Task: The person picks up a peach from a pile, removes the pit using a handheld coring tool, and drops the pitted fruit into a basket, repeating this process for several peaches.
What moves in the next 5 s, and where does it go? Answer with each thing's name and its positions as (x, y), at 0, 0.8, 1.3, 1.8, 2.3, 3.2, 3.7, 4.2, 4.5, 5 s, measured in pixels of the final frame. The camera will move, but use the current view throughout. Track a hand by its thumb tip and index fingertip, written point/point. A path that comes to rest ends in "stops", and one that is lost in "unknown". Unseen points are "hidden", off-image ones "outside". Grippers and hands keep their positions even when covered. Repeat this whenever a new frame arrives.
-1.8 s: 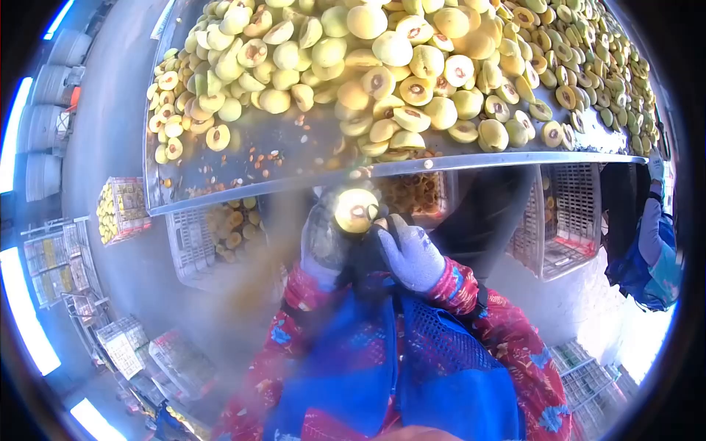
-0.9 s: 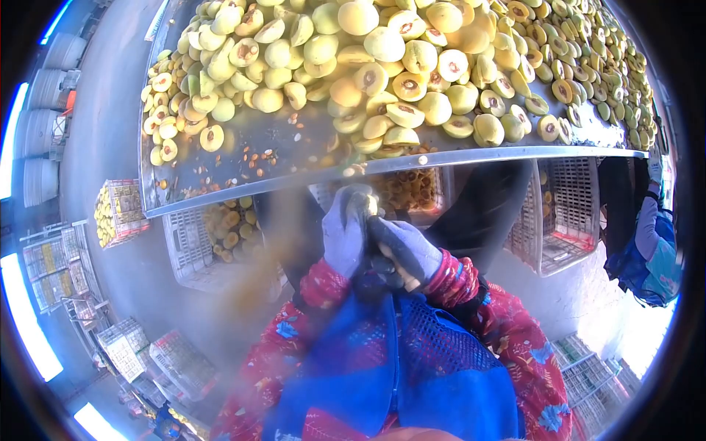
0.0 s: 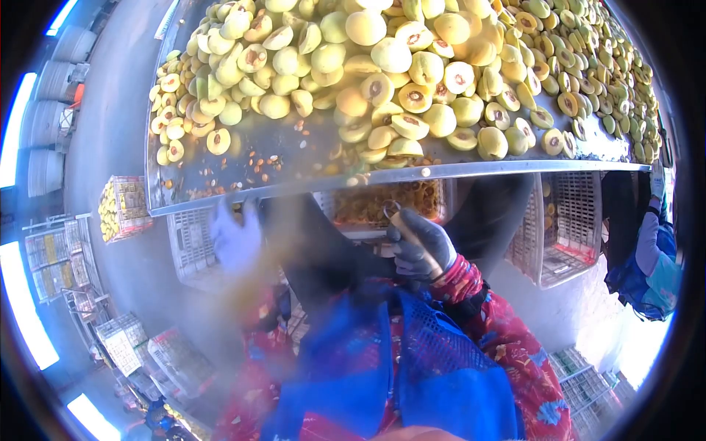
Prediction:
wooden-handled coring tool: (409, 235) (525, 337) (411, 225) (385, 230) (386, 256) (400, 245) (404, 236) (425, 216) (392, 213) (387, 231)
yellow peach half: (354, 129) (350, 139) (378, 198) (360, 208) (372, 213) (358, 215) hidden hidden hidden hidden
yellow peach half: (372, 154) (372, 154) (372, 154) (372, 154) (372, 154) (372, 154) (372, 154) (363, 158) (367, 199) (375, 212)
left hand: (255, 203)/(232, 197) (337, 143)/(331, 135) (351, 177)/(374, 184) (353, 195)/(358, 182) (357, 201)/(359, 182) (361, 209)/(351, 189) (343, 157)/(325, 146) (364, 154)/(357, 137) (356, 191)/(357, 170) (363, 201)/(352, 178)
right hand: (410, 211)/(398, 237) (534, 317)/(509, 276) (401, 238)/(413, 217) (381, 246)/(394, 228) (373, 246)/(378, 242) (394, 219)/(383, 245) (399, 223)/(390, 237) (416, 220)/(411, 218) (387, 234)/(400, 216) (380, 246)/(392, 236)

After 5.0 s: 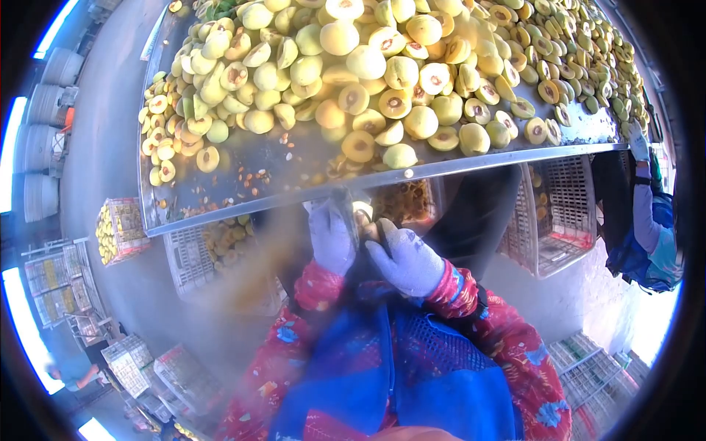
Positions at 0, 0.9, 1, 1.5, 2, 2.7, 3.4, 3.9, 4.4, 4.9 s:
wooden-handled coring tool: (373, 234) (397, 265) (397, 256) (423, 227) (414, 216) (383, 218) (424, 230) (421, 244) (424, 233) (386, 204)
yellow peach half: (362, 216) (372, 228) (369, 227) hidden hidden hidden hidden hidden hidden hidden
yellow peach half: (357, 147) (357, 147) (357, 147) (357, 147) (363, 148) (374, 197) hidden hidden hidden hidden
orange-yellow peach half: (330, 114) (330, 114) (330, 114) (330, 114) (330, 114) (330, 114) (330, 114) (330, 114) (340, 147) (351, 183)
left hand: (349, 206)/(337, 185) (355, 201)/(375, 212) (345, 199)/(373, 210) (247, 220)/(229, 220) (363, 156)/(344, 135) (351, 188)/(360, 182) (239, 209)/(220, 203) (392, 158)/(383, 150) (342, 129)/(321, 101) (326, 164)/(342, 160)
right hand: (367, 249)/(379, 238) (379, 244)/(382, 268) (385, 238)/(382, 261) (416, 206)/(410, 227) (408, 216)/(399, 220) (379, 243)/(382, 220) (418, 209)/(410, 232) (413, 224)/(400, 243) (420, 213)/(414, 238) (386, 223)/(394, 201)

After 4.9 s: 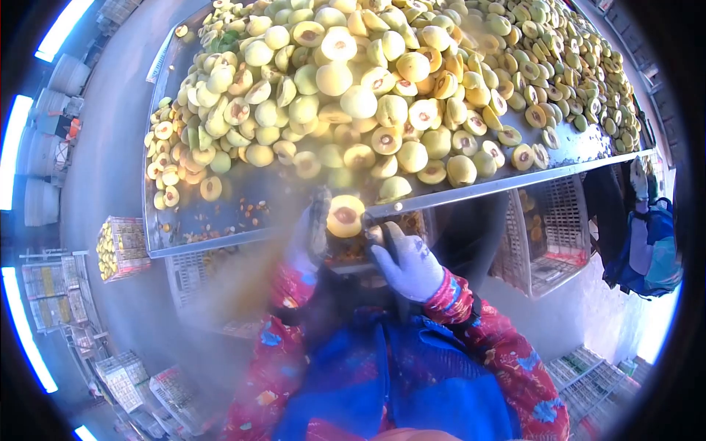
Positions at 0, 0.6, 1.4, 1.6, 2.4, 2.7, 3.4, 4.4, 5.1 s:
wooden-handled coring tool: (375, 236) (377, 272) (367, 277) (387, 267) (356, 242) (359, 246) (391, 270) (356, 241) (362, 256)
orange-yellow peach half: (344, 216) (360, 226) (309, 249) (221, 260) hidden hidden hidden hidden hidden
yellow peach half: (307, 164) (307, 164) (307, 164) (307, 164) (322, 218) (339, 235) (285, 246) hidden hidden
yellow peach half: (285, 151) (285, 151) (285, 151) (285, 151) (285, 151) (285, 151) (285, 151) (331, 224) (351, 236)
left hand: (321, 199)/(336, 195) (343, 217)/(351, 207) (313, 250)/(299, 233) (223, 259)/(211, 252) (307, 200)/(322, 198) (324, 216)/(346, 218) (270, 243)/(265, 234) (319, 212)/(333, 207) (331, 228)/(338, 217)
right hand: (375, 253)/(383, 234) (363, 267)/(363, 260) (367, 258)/(347, 267) (377, 247)/(358, 261) (355, 256)/(361, 243) (355, 261)/(364, 250) (384, 245)/(372, 271) (353, 257)/(362, 244) (355, 268)/(366, 259)

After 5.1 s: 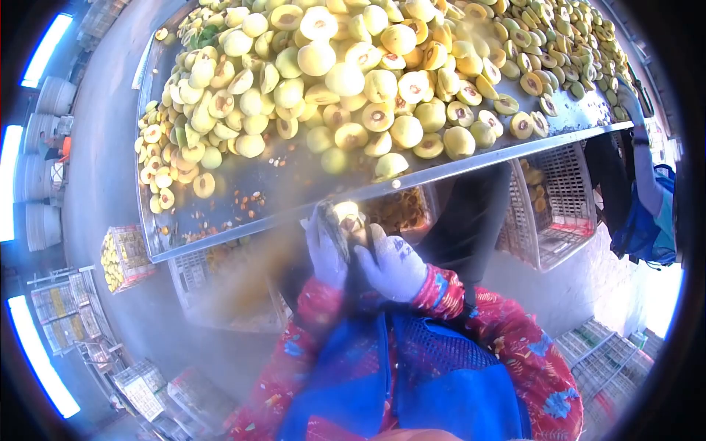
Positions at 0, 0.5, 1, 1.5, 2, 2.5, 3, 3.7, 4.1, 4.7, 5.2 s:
wooden-handled coring tool: (362, 239) (382, 268) (393, 259) (366, 241) (388, 249) (373, 227) (362, 233) (375, 262) (392, 254) (394, 243) (395, 246)
yellow peach half: (349, 218) (354, 224) (363, 226) (357, 229) hidden hidden hidden hidden hidden hidden hidden
yellow-green peach half: (334, 160) (334, 160) (334, 160) (334, 160) (334, 160) (331, 190) (339, 212) (353, 215) (361, 217) hidden hidden
yellow-green peach half: (320, 139) (320, 139) (320, 139) (320, 139) (320, 139) (320, 139) (320, 139) (320, 139) (320, 139) (320, 139) (331, 169)
left hand: (327, 213)/(334, 200) (338, 217)/(342, 208) (360, 217)/(366, 206) (344, 217)/(348, 213) (315, 190)/(292, 171) (300, 176)/(318, 176) (324, 199)/(344, 193) (333, 205)/(351, 197) (343, 212)/(354, 205) (252, 246)/(243, 238) (326, 144)/(318, 129)
right hand: (356, 252)/(367, 242) (361, 246)/(360, 258) (370, 239)/(363, 256) (366, 258)/(374, 239) (375, 247)/(369, 249) (373, 238)/(379, 228) (359, 247)/(367, 236) (361, 237)/(357, 250) (378, 229)/(373, 254) (387, 224)/(364, 227) (382, 250)/(378, 236)

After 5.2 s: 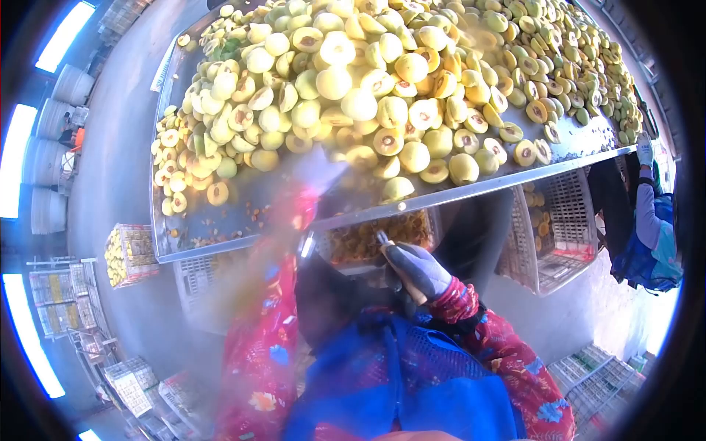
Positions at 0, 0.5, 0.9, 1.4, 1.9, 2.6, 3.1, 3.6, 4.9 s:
wooden-handled coring tool: (397, 265) (373, 242) (377, 272) (382, 243) (372, 256) (371, 272) (387, 275) (393, 270) (380, 277)
yellow-green peach half: (342, 192) (354, 229) (362, 231) (354, 232) (355, 241) (356, 242) (363, 245) hidden hidden
yellow peach half: (361, 159) (361, 159) (361, 159) (361, 159) (361, 159) (361, 159) (361, 159) (361, 159) (366, 231)
left hand: (338, 164)/(331, 150) (327, 208)/(355, 209) (347, 221)/(354, 219) (341, 220)/(352, 210) (354, 236)/(351, 221) (336, 230)/(355, 223) (356, 241)/(358, 229) (253, 236)/(233, 228) (346, 226)/(353, 218)
right hand: (385, 267)/(382, 254) (373, 257)/(380, 245) (367, 264)/(368, 261) (375, 251)/(379, 250) (369, 267)/(376, 255) (363, 270)/(364, 267) (378, 255)/(373, 274) (386, 249)/(370, 270) (369, 268)/(367, 268)

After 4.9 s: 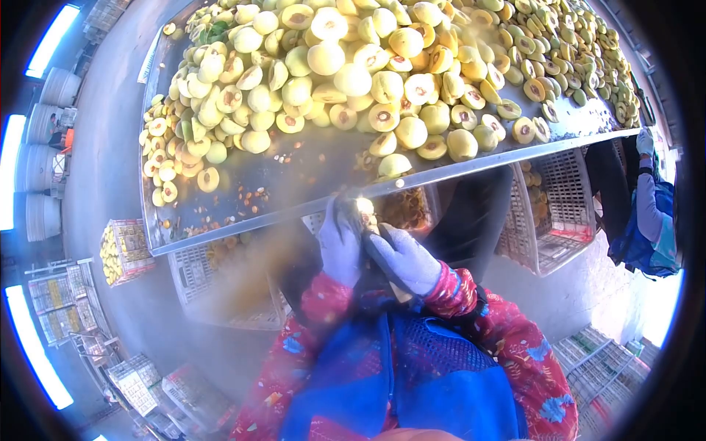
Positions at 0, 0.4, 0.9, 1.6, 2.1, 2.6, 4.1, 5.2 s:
wooden-handled coring tool: (381, 258) (394, 248) (394, 250) (407, 215) (383, 191) (374, 199) (401, 242) (356, 225)
yellow peach half: (364, 209) (368, 215) (220, 248) hidden hidden hidden hidden hidden
round yellow-green peach: (353, 79) (353, 79) (353, 79) (340, 153) (343, 198) (317, 212) (286, 244) hidden
yellow peach half: hidden hidden hidden hidden (300, 164) (300, 164) (300, 164) (330, 207)
yellow-green peach half: hidden hidden hidden hidden (355, 190) (331, 158) stops
left hand: (343, 205)/(350, 197) (358, 213)/(368, 202) (236, 234)/(213, 223) (322, 151)/(332, 143) (338, 211)/(336, 183) (277, 205)/(311, 189) (276, 241)/(276, 231) (312, 197)/(329, 193)
right hand: (369, 248)/(366, 249) (384, 224)/(371, 242) (384, 227)/(369, 243) (391, 228)/(387, 200) (362, 201)/(363, 186) (369, 194)/(369, 185) (398, 218)/(387, 244) (352, 239)/(361, 230)

